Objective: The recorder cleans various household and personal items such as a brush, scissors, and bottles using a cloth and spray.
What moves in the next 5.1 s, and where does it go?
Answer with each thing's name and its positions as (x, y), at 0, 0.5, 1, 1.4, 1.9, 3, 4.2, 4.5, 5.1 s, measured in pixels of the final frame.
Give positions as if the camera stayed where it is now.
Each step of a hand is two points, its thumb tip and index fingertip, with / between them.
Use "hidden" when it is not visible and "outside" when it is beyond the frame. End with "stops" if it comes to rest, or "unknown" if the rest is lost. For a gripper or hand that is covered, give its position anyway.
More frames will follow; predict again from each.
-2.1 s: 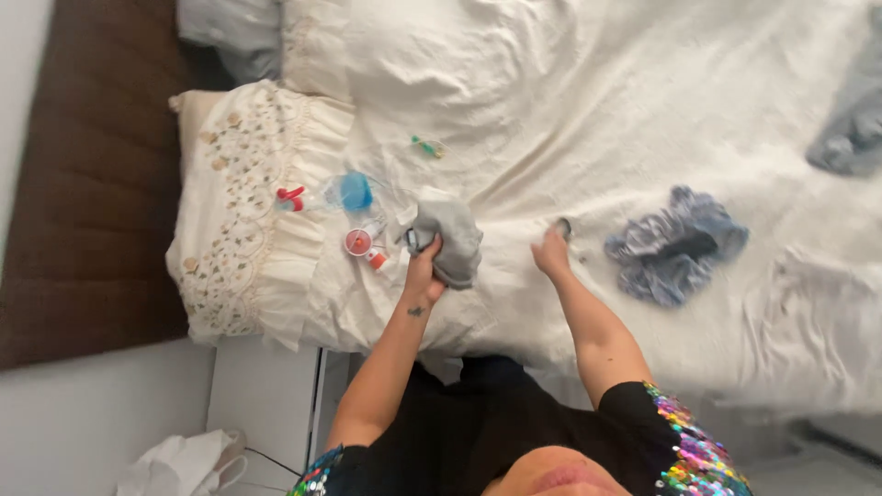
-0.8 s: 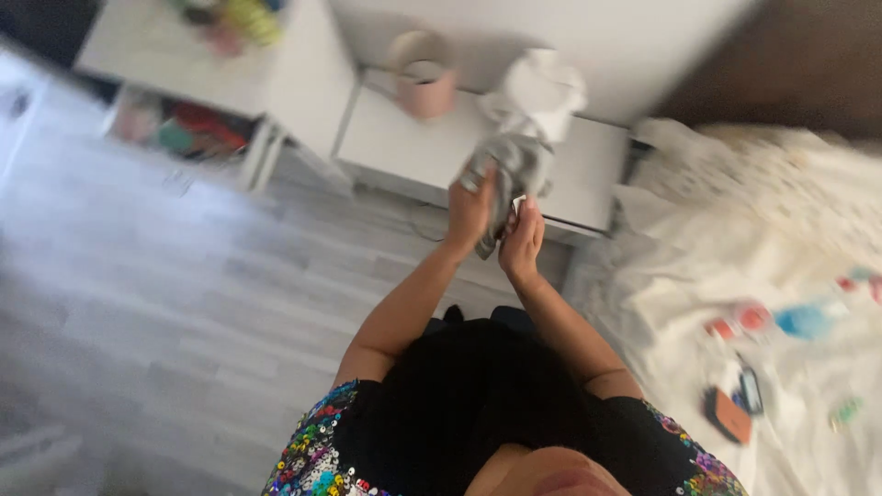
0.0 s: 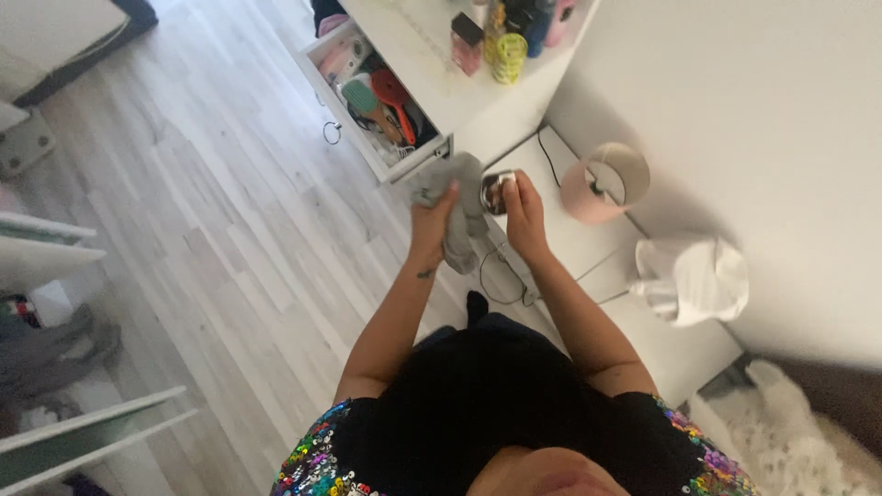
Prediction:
grey cloth: (455, 204) (410, 124) (380, 70) (391, 58) (492, 68) outside outside outside outside
small round metal tin: (496, 193) (416, 27) (429, 0) outside (461, 2) hidden hidden hidden hidden
left hand: (455, 185)/(456, 180) (390, 110)/(409, 113) (355, 46)/(375, 49) (353, 17)/(378, 21) (466, 30)/(495, 42) outside outside outside outside
right hand: (509, 181)/(499, 193) (419, 50)/(415, 50) (426, 26)/(425, 29) (409, 16)/(413, 6) (523, 92)/(508, 81) outside outside outside outside

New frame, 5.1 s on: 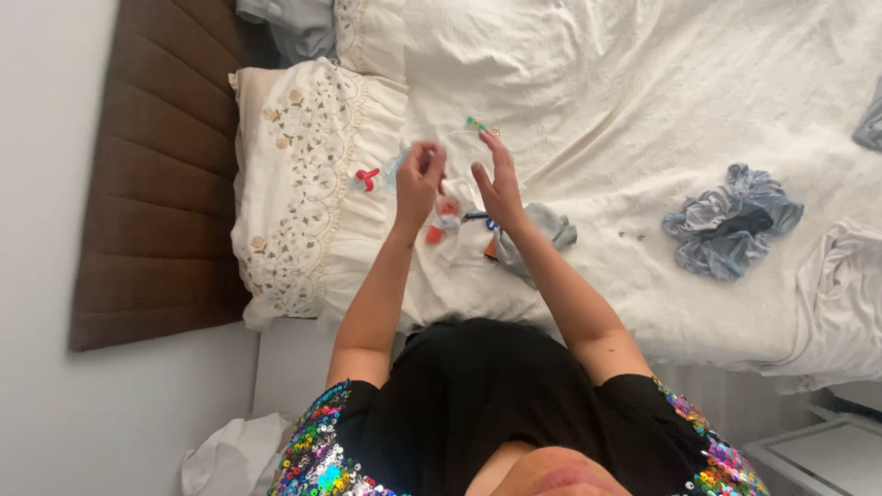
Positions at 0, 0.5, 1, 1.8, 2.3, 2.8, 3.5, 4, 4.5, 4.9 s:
white charger with cable: (444, 220) (476, 197) (536, 193) (571, 132) (495, 210) (556, 151) (529, 147) (517, 186) (520, 169) (508, 179)
left hand: (442, 150)/(443, 153) (423, 87)/(428, 75) (459, 166)/(499, 180) (490, 195)/(490, 189) (489, 196)/(482, 184) (519, 223)/(525, 220) (506, 209)/(499, 206) (490, 181)/(493, 176) (512, 234)/(514, 225) (486, 184)/(487, 188)
right hand: (474, 165)/(482, 134) (469, 198)/(474, 193) (544, 223)/(516, 160) (589, 127)/(604, 86) (503, 195)/(491, 183) (555, 158)/(562, 133) (528, 168)/(533, 144) (527, 188)/(507, 177) (545, 165)/(526, 146) (512, 185)/(510, 164)

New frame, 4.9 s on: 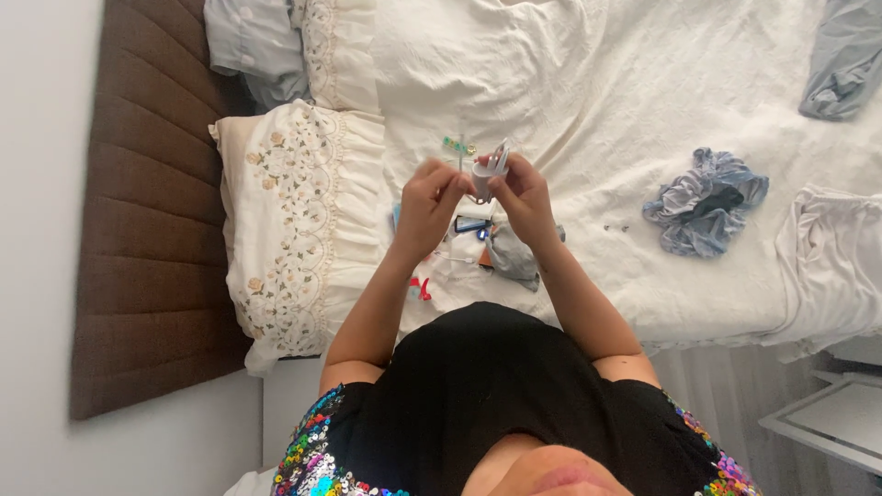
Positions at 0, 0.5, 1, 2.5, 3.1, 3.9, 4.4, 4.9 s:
grey cloth: (514, 255) (514, 255) (514, 255) (514, 255) (514, 255) (524, 227) (529, 222) (490, 217)
white charger with cable: (487, 176) (492, 175) (482, 191) (387, 215) (397, 248) (408, 259) stops
blue spray bottle with red nozzle: (412, 269) (412, 269) (412, 269) (412, 269) (412, 269) (412, 269) (414, 226) (399, 224)
left hand: (466, 180)/(468, 185) (479, 180)/(472, 180) (475, 184)/(472, 176) (399, 206)/(377, 200) (409, 251)/(384, 239) (436, 275)/(422, 276) (431, 251)/(419, 254) (390, 208)/(380, 203)
right hand: (491, 180)/(486, 161) (488, 188)/(492, 151) (485, 190)/(485, 180) (478, 192)/(481, 191) (493, 242)/(496, 234) (519, 249)/(548, 236) (532, 237)/(552, 230) (488, 229)/(510, 211)

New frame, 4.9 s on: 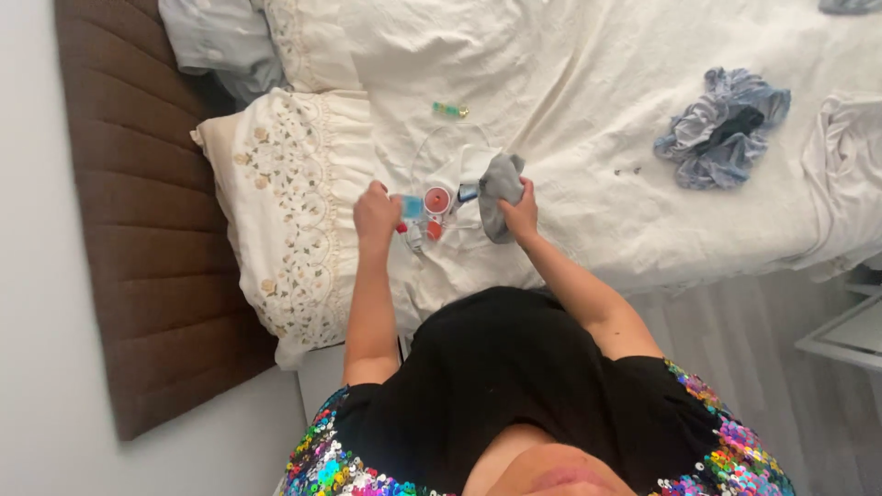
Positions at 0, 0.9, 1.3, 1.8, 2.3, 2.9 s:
grey cloth: (499, 196) (672, 320) outside outside outside outside
blue spray bottle with red nozzle: (405, 209) (613, 251) (814, 327) outside outside outside
left hand: (393, 195)/(382, 191) (657, 247)/(627, 251) (876, 367)/(875, 335) outside outside outside
right hand: (497, 200)/(518, 178) (570, 239)/(613, 194) (765, 309)/(797, 278) outside outside outside

